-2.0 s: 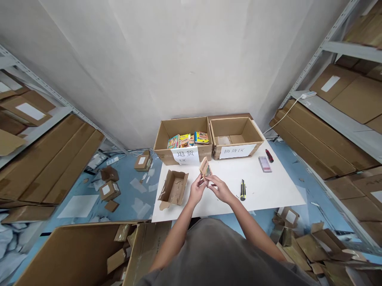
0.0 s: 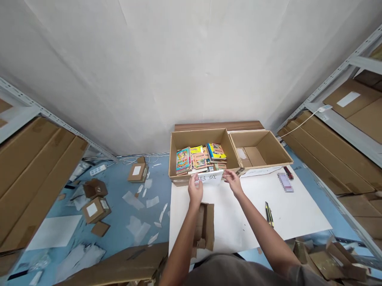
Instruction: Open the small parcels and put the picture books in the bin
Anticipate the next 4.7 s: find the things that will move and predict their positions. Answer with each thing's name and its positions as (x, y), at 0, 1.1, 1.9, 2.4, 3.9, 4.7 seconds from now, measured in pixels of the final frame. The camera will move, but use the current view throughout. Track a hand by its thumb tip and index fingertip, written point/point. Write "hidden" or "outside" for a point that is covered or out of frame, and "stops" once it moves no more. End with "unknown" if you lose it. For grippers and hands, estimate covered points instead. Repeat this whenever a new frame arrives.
small open cardboard box: (204, 227) (204, 227) (190, 236) (198, 227) (381, 252) outside
clear plastic wrapper: hidden (235, 219) (185, 219) (195, 230) (380, 256) outside
left hand: (201, 180)/(197, 173) (238, 231)/(239, 229) (193, 249)/(189, 233) (198, 257)/(197, 252) (373, 273)/(368, 272) outside
right hand: (224, 176)/(225, 171) (241, 235)/(236, 223) (193, 221)/(193, 214) (200, 236)/(198, 220) outside outside

